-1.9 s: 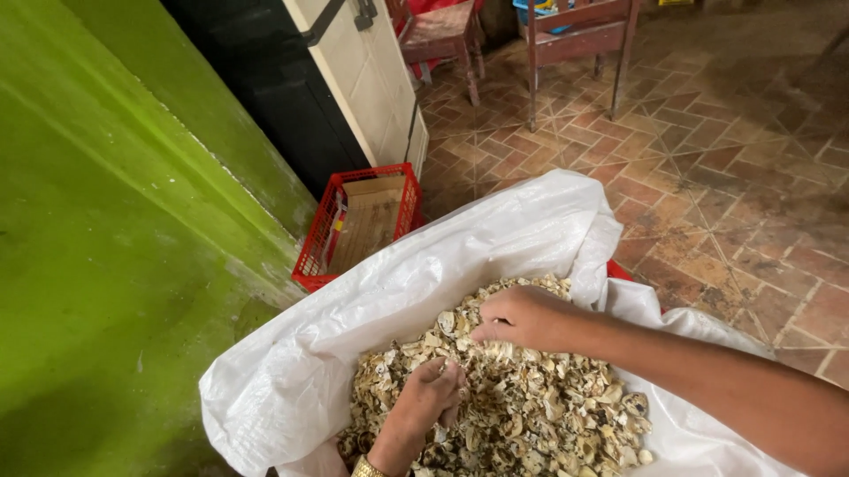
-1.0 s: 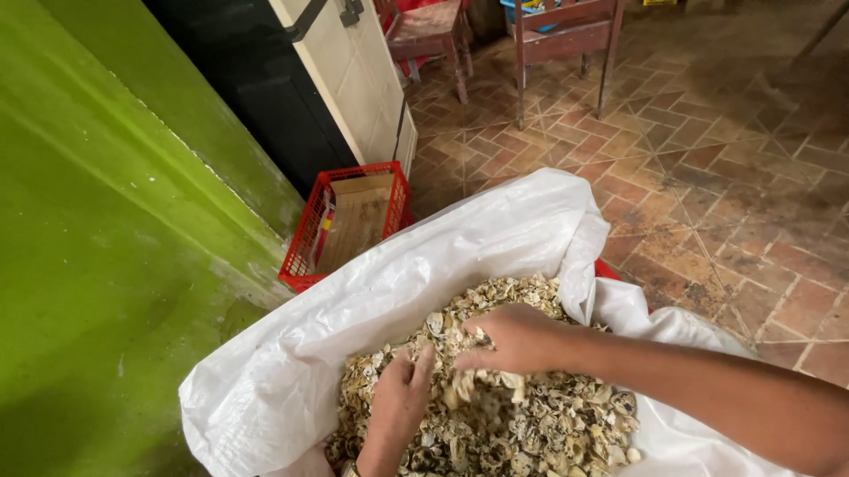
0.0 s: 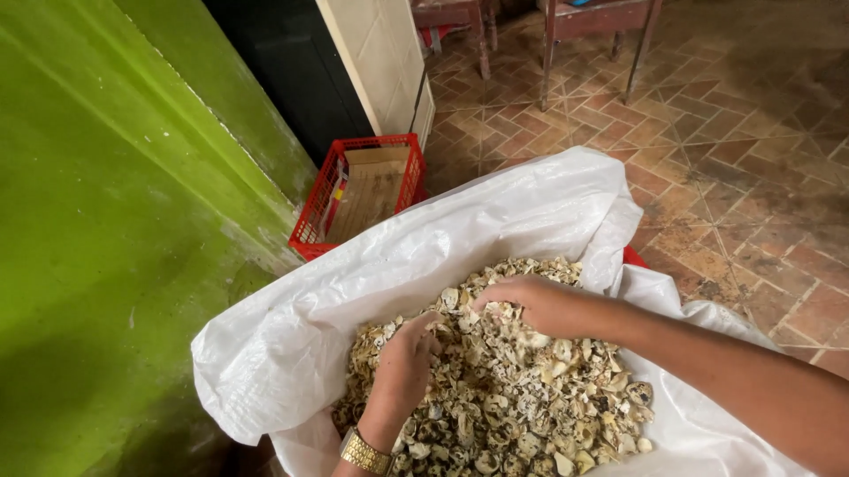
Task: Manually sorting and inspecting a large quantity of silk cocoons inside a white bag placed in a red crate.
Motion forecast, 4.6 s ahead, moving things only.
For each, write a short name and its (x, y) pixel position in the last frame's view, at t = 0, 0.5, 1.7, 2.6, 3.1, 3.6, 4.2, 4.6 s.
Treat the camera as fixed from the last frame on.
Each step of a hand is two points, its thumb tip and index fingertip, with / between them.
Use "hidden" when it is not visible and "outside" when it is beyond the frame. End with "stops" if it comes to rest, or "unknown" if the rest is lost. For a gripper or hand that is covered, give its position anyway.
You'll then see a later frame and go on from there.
handful of silk cocoons: hidden (472, 319) (473, 340) (472, 325) (490, 324) (492, 316) hidden hidden
left hand: (422, 344)/(436, 316) (439, 318)/(420, 360) (419, 365)/(445, 352) (440, 339)/(447, 350) (464, 345)/(470, 337) (453, 361)/(470, 359) (477, 350)/(473, 338) (528, 398)/(512, 413)
right hand: (534, 312)/(476, 315) (481, 313)/(521, 318) (497, 344)/(499, 341) (500, 314)/(518, 318) (500, 315)/(485, 321) (516, 317)/(507, 321) (550, 377)/(553, 370) (552, 401)/(542, 402)

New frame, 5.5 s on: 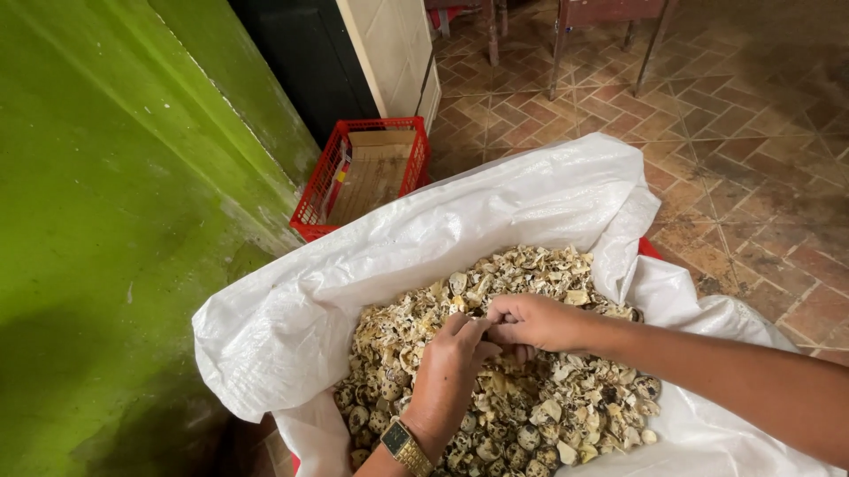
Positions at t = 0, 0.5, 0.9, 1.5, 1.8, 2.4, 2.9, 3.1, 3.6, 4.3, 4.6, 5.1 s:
pale silk cocoon: (484, 326) (481, 327) (477, 322) (466, 331) (470, 332) (481, 340) (477, 316) hidden hidden hidden hidden hidden
left hand: (486, 345)/(490, 324) (482, 335)/(489, 330) (475, 330)/(484, 334) (465, 326)/(485, 325) (470, 325)/(484, 333) (474, 340)/(478, 341) (457, 333)/(467, 315) (440, 337)/(457, 329) (428, 306)/(443, 327) (433, 306)/(437, 338) (434, 316)/(449, 329) (412, 316)/(423, 306)
right hand: (491, 331)/(495, 344) (488, 327)/(491, 335) (488, 329)/(492, 339) (478, 353)/(457, 309) (475, 347)/(474, 337) (487, 333)/(493, 353) (485, 328)/(494, 349) (495, 325)/(490, 334) (487, 413)/(492, 407) (512, 311)/(501, 329) (506, 342)/(481, 321) (483, 402)/(475, 395)

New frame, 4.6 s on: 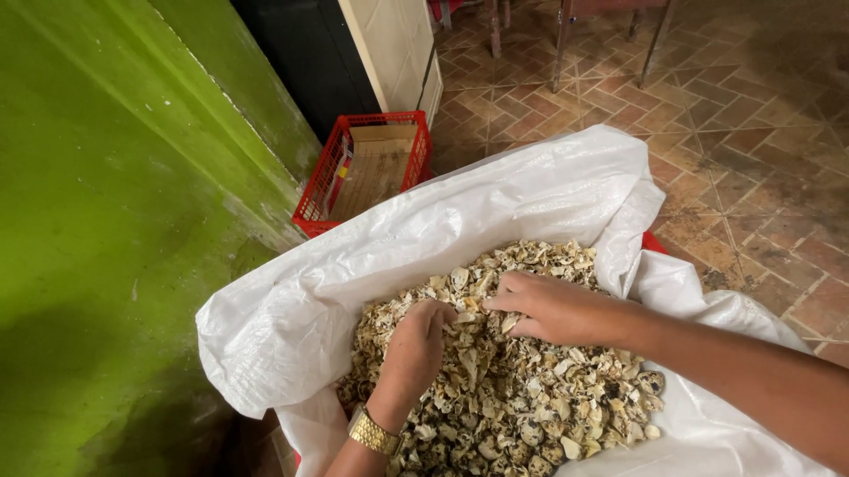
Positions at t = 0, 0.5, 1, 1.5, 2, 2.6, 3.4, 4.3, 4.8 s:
pale silk cocoon: hidden hidden hidden hidden hidden hidden hidden (465, 298) (481, 304)
left hand: (440, 311)/(455, 324) (419, 311)/(430, 301) (447, 314)/(438, 343) (470, 323)/(494, 323) (477, 329)/(496, 316) (475, 323)/(489, 341) (481, 319)/(463, 365) (476, 306)/(470, 313) (484, 314)/(483, 300)
right hand: (513, 337)/(488, 315) (491, 397)/(482, 389) (510, 302)/(524, 315) (485, 344)/(465, 314) (479, 328)/(497, 336) (464, 349)/(485, 332) (580, 351)/(598, 354) (478, 300)/(492, 314) (496, 307)/(477, 311)

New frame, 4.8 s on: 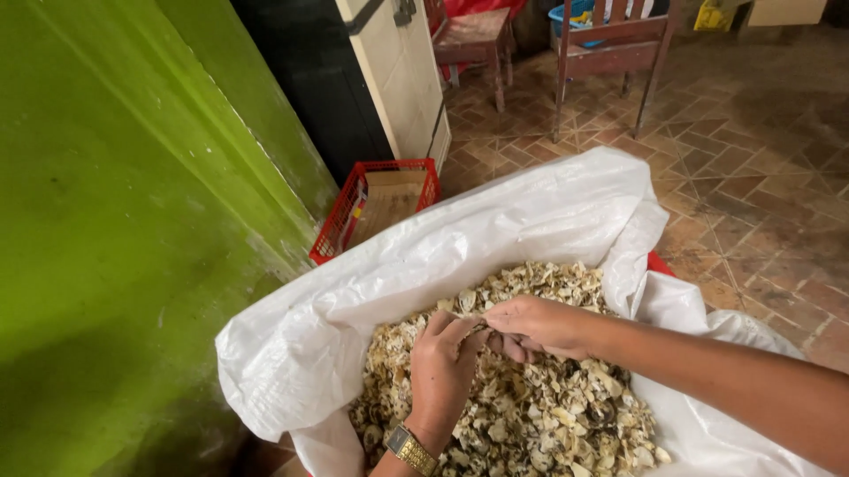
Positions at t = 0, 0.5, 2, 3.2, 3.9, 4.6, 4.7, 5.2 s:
pale silk cocoon: (478, 323) (438, 313) (461, 335) (455, 327) hidden hidden hidden hidden
left hand: (480, 332)/(479, 319) (437, 315)/(444, 341) (461, 334)/(473, 344) (449, 331)/(459, 316) (460, 346)/(464, 340) (503, 352)/(494, 342) (503, 351)/(496, 346) (482, 337)/(481, 346)
right hand: (490, 325)/(474, 330) (445, 329)/(462, 337) (456, 342)/(471, 343) (473, 323)/(491, 331) (523, 370)/(540, 371) (496, 339)/(498, 354) (497, 340)/(500, 352) (495, 340)/(484, 348)

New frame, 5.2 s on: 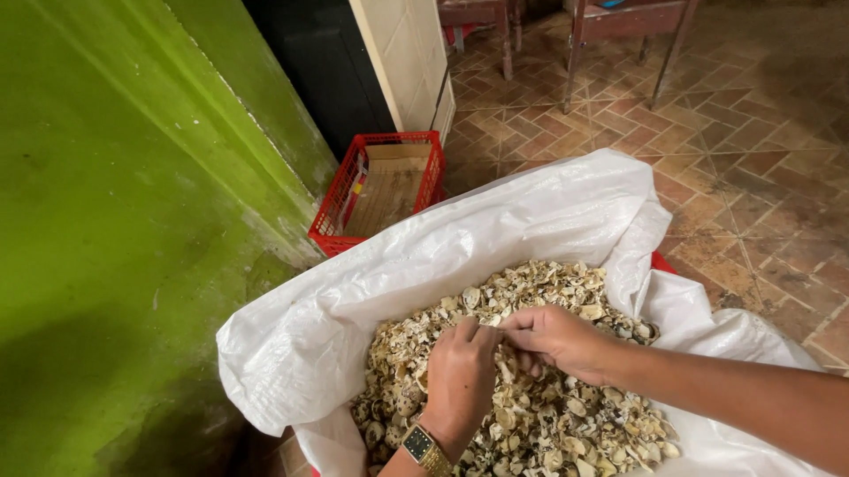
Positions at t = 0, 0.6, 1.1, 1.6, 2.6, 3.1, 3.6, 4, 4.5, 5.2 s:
left hand: (492, 334)/(491, 344) (500, 338)/(494, 343) (498, 337)/(495, 338) (480, 329)/(490, 354) (473, 326)/(479, 342) (495, 348)/(504, 357) (529, 369)/(500, 312) (492, 354)/(500, 356) (485, 345)/(498, 340) (496, 344)/(500, 354)
right hand: (508, 339)/(495, 348) (506, 337)/(503, 350) (506, 340)/(497, 355) (499, 343)/(487, 317) (512, 321)/(522, 333) (583, 348)/(589, 359) (523, 334)/(522, 341) (566, 394)/(573, 392) (538, 365)/(536, 366) (522, 334)/(515, 328)

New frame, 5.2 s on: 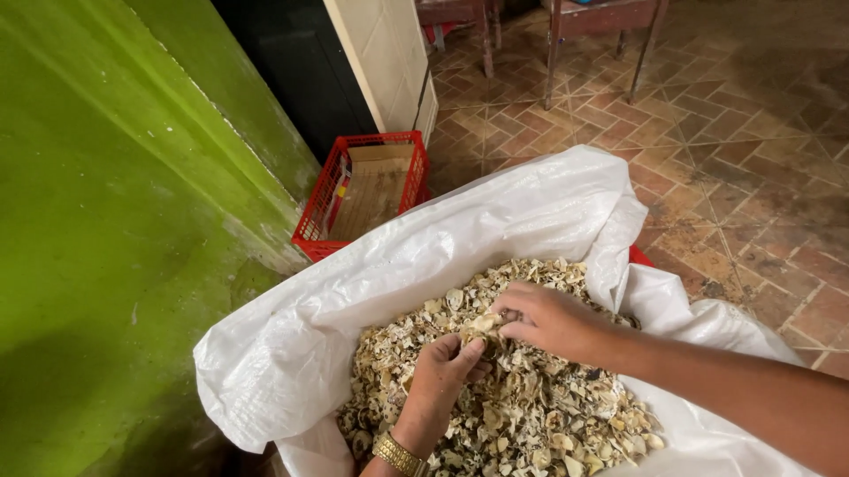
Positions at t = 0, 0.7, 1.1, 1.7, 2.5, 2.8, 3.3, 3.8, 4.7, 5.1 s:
pale silk cocoon: (486, 325) (482, 348) (481, 342) (478, 338) (481, 349) (482, 349) (480, 345) (475, 344) (484, 330) (485, 335)
left hand: (482, 344)/(486, 353) (475, 347)/(493, 350) (470, 342)/(485, 336) (469, 336)/(477, 342) (482, 349)/(496, 348) (480, 348)/(497, 347) (475, 347)/(495, 354) (472, 343)/(489, 365) (484, 343)/(479, 320) (482, 340)/(478, 334)
right hand: (507, 332)/(500, 327) (491, 365)/(483, 349) (487, 351)/(477, 338) (480, 362)/(462, 316) (485, 345)/(482, 359) (481, 341)/(477, 349) (487, 344)/(482, 364) (486, 350)/(476, 354) (488, 337)/(470, 347) (485, 339)/(484, 354)

